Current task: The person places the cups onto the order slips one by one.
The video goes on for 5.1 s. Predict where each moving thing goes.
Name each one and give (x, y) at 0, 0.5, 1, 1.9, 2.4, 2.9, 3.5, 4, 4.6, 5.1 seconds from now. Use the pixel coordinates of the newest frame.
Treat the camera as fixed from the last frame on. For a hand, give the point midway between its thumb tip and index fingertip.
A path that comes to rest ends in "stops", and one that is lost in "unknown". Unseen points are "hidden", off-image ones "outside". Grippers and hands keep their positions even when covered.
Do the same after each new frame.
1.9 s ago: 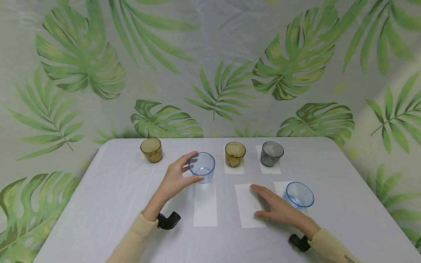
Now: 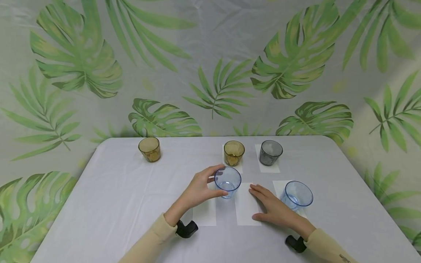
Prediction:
clear blue cup: (228, 182) (237, 188) (243, 192) (248, 197) stops
left hand: (229, 178) (238, 184) (245, 188) (249, 193) (251, 193) (250, 192) (245, 190) (211, 168) (166, 154) (148, 151)
right hand: (252, 202) (253, 201) (255, 200) (255, 199) (255, 199) (256, 198) (254, 194) (251, 191) (242, 189) (232, 188)

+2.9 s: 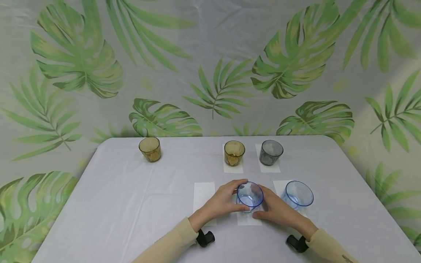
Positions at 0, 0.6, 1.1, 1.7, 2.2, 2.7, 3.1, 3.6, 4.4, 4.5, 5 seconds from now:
clear amber cup: (150, 149) (150, 149) (150, 149) (150, 149) (150, 149) (150, 149) (150, 149) (150, 149) (150, 150) (150, 150) (160, 153)
left hand: (251, 192) (245, 190) (211, 168) (166, 154) (148, 151) (148, 149) (149, 148) (152, 144) (151, 144) (151, 145) (161, 148)
right hand: (257, 197) (255, 194) (251, 191) (242, 189) (232, 188) (217, 190) (210, 193) (208, 197) (210, 198) stops

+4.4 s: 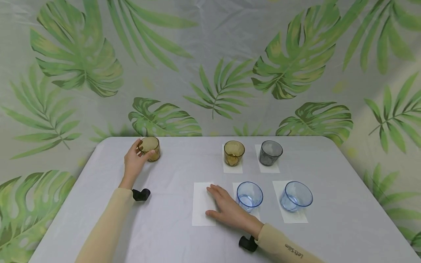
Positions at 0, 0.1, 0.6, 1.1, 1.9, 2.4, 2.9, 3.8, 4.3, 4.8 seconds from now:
clear amber cup: (150, 149) (150, 149) (160, 153) (169, 156) (180, 165) (186, 170) (189, 175) (197, 186) (201, 192) (203, 195)
left hand: (151, 144) (151, 144) (160, 148) (170, 152) (180, 160) (186, 166) (191, 171) (199, 181) (202, 187) (204, 190)

